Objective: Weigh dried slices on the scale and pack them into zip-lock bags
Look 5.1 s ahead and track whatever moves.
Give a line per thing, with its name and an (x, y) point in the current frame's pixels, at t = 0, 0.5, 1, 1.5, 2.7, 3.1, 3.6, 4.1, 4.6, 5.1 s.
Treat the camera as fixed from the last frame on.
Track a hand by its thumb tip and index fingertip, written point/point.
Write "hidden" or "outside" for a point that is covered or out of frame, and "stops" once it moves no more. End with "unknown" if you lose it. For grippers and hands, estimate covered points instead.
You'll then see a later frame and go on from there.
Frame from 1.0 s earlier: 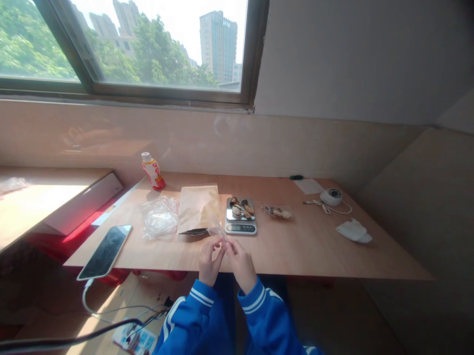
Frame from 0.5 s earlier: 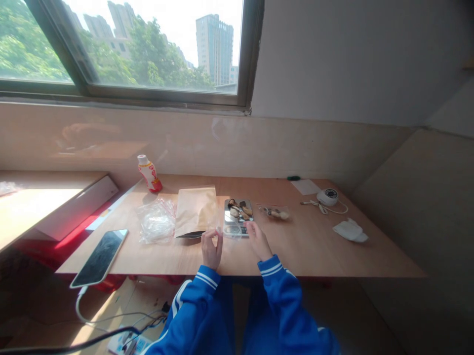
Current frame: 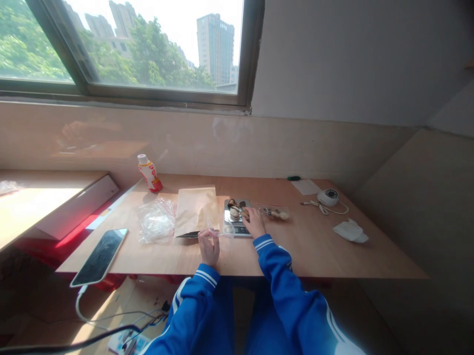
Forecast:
bunch of brown dried slices: (245, 214) (252, 215) (226, 222) hidden hidden hidden hidden hidden hidden hidden
dark dried slices: (232, 203) (232, 203) (232, 203) (232, 203) (231, 206) (233, 205) (222, 229) hidden hidden hidden
dark dried slice: (243, 204) (243, 204) (243, 204) (243, 204) (243, 204) (243, 204) (243, 204) (242, 207) (243, 208) (216, 223)
right hand: (245, 217)/(244, 209) (250, 215)/(249, 208) (223, 226)/(222, 222) (235, 214)/(234, 206) (233, 208)/(229, 204) (237, 203)/(232, 202) (234, 214)/(227, 215) (243, 211)/(239, 208) (248, 209)/(243, 206) (218, 217)/(212, 215)

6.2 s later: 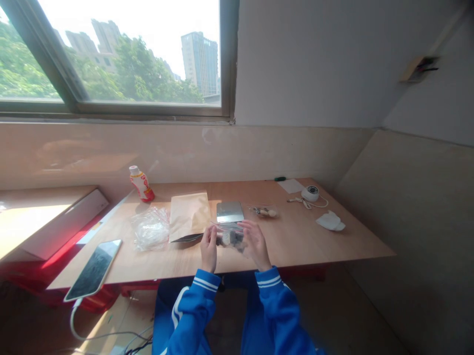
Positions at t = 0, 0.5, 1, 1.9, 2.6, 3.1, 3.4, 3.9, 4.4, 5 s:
left hand: (215, 228)/(220, 226) (214, 227)/(219, 228) (214, 230)/(219, 233) (212, 231)/(215, 234) (212, 233)/(215, 234) (215, 233)/(216, 235) (212, 233)/(215, 233) (214, 233)/(215, 235) stops
right hand: (245, 229)/(240, 222) (245, 231)/(247, 245) (242, 238)/(240, 231) (246, 230)/(245, 232) stops

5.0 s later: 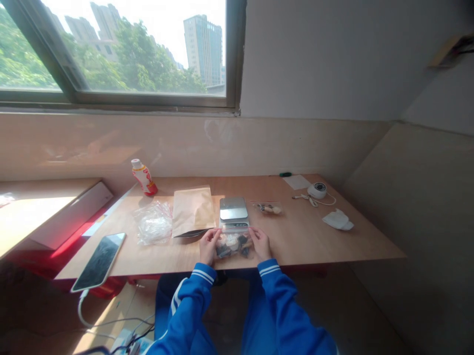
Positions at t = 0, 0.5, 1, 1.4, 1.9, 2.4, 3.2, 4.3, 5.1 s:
right hand: (250, 229)/(248, 230) (248, 229)/(245, 229) (246, 232)/(244, 231) (246, 232)/(244, 232) (243, 231)/(241, 230) (241, 229)/(239, 228) (235, 231)/(234, 229) (237, 231)/(237, 232) (234, 232)/(234, 231)

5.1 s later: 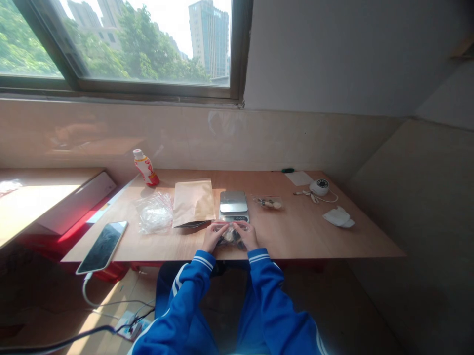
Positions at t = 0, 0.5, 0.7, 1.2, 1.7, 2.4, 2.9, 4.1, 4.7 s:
clear zip-lock bag: (231, 235) (231, 234) (231, 235) (231, 234) (231, 235) (268, 210) (268, 202) stops
left hand: (229, 226)/(229, 225) (228, 225)/(228, 224) (226, 224)/(226, 223) (226, 225)/(226, 223) (213, 219)/(223, 221) (212, 219)/(224, 224) (212, 220)/(223, 224) (190, 214)/(190, 207) (195, 218)/(195, 211)
right hand: (234, 224)/(233, 223) (235, 225)/(235, 225) (236, 224)/(237, 226) (234, 224)/(234, 225) (246, 221)/(243, 225) (281, 199)/(290, 198) (264, 207)/(275, 198) (198, 228)/(194, 222) (204, 224)/(200, 217)

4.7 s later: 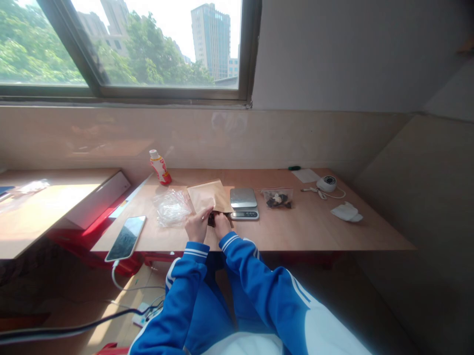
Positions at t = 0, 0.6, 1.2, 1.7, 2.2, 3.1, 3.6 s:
bunch of dark dried slices: hidden hidden hidden hidden hidden (216, 214) (239, 196)
right hand: (216, 218)/(211, 213) (214, 220)/(209, 214) (218, 220)/(212, 218) (245, 203)/(245, 199) (226, 216)/(218, 214) (215, 221)/(212, 211) (237, 200)/(238, 191)

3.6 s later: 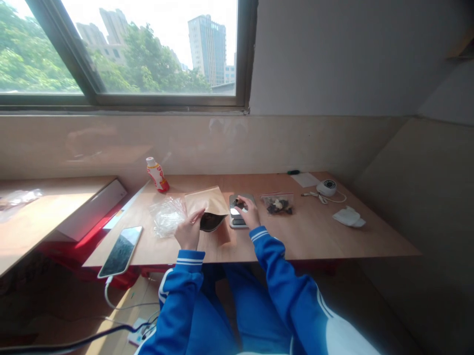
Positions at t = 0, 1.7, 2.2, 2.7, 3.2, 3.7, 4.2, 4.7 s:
orange-brown dried slice: hidden hidden hidden hidden (220, 223) (250, 208) stops
left hand: (201, 214)/(200, 210) (206, 213)/(205, 209) (210, 218)/(210, 214) (210, 218)/(211, 214) (207, 214)/(207, 209) (204, 214)/(203, 209) stops
right hand: (237, 208)/(238, 198) (223, 226)/(214, 227) unknown

